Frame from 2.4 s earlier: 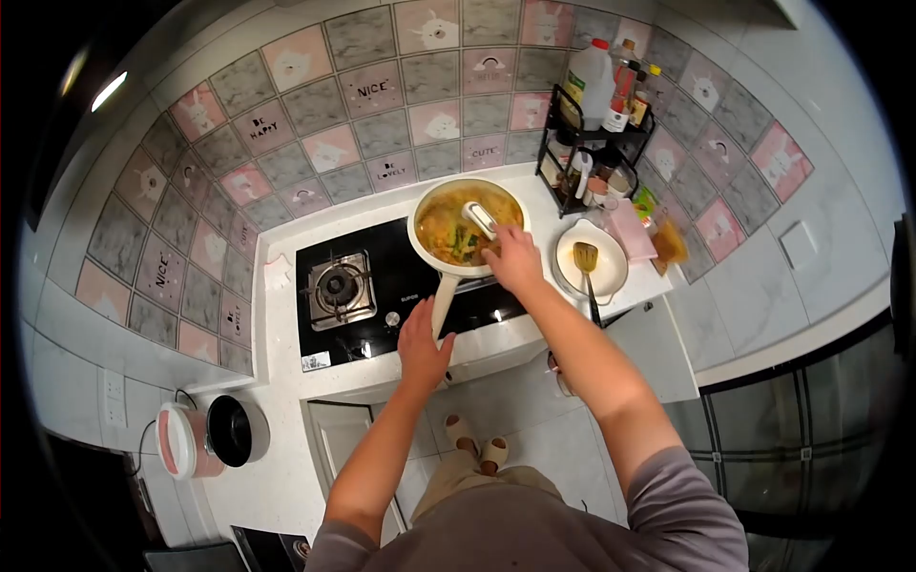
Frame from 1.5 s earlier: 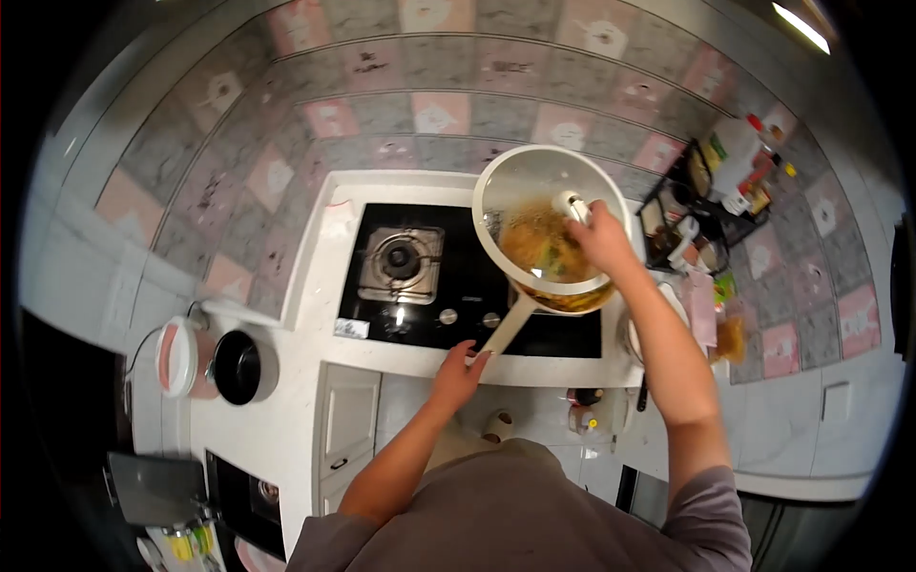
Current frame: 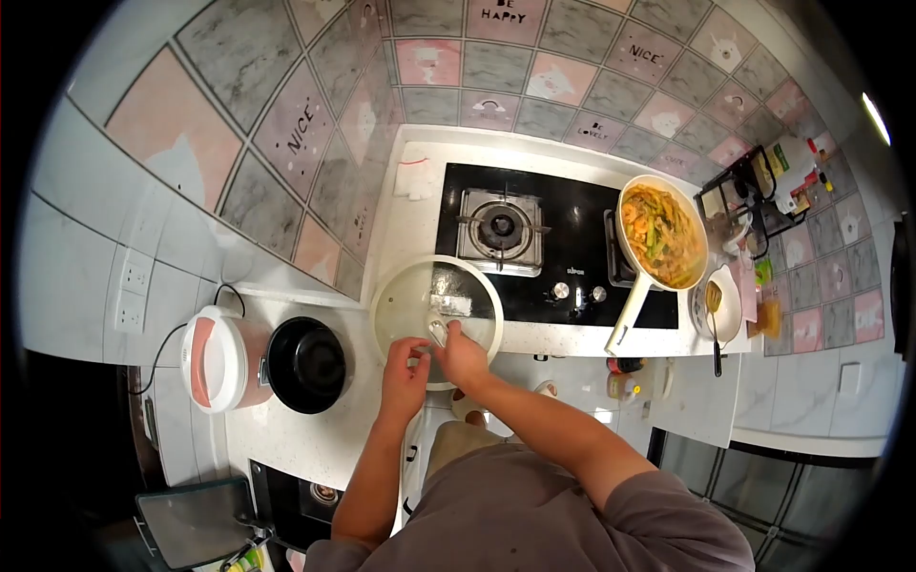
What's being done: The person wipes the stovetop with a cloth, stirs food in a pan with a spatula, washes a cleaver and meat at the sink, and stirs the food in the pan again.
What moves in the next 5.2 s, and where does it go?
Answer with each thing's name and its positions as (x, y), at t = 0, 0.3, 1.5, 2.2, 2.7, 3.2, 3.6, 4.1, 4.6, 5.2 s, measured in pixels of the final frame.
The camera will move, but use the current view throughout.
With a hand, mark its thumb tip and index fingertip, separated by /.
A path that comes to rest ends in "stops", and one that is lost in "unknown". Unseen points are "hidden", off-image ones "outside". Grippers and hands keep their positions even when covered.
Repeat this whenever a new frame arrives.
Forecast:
spatula with black handle: (714, 327) (714, 327) (720, 327) (760, 297) (730, 237) (739, 236) (726, 241) (698, 230) (723, 238) (745, 233)
left hand: (428, 358)/(428, 344) (440, 354)/(440, 340) (637, 323)/(631, 300) (636, 325)/(620, 314) (637, 314)/(623, 321) stops
right hand: (436, 347)/(452, 331) (440, 341)/(455, 326) (724, 350)/(715, 356) (765, 342)/(767, 340) (765, 256)/(764, 244) (768, 239)/(767, 238) (747, 244)/(746, 238) (721, 244)/(724, 240) (749, 259)/(751, 249) (784, 263)/(780, 250)

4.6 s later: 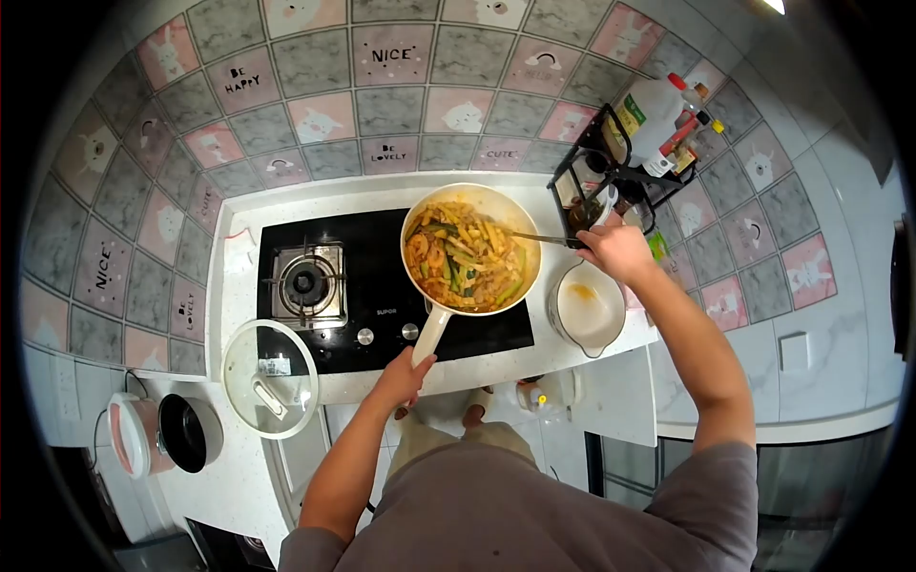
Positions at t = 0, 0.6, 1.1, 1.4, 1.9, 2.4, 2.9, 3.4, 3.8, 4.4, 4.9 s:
spatula with black handle: (538, 237) (549, 227) (560, 233) (549, 233) (571, 241) (565, 255) (565, 255) (539, 250) (493, 259) (475, 249) (495, 228)
right hand: (581, 254)/(585, 239) (623, 251)/(614, 235) (618, 243)/(597, 228) (604, 244)/(580, 231) (633, 255)/(623, 243) (625, 266)/(614, 252) (617, 263)/(606, 251) (575, 272)/(563, 249) (563, 287)/(545, 267) (537, 263)/(512, 247) (524, 248)/(514, 229)

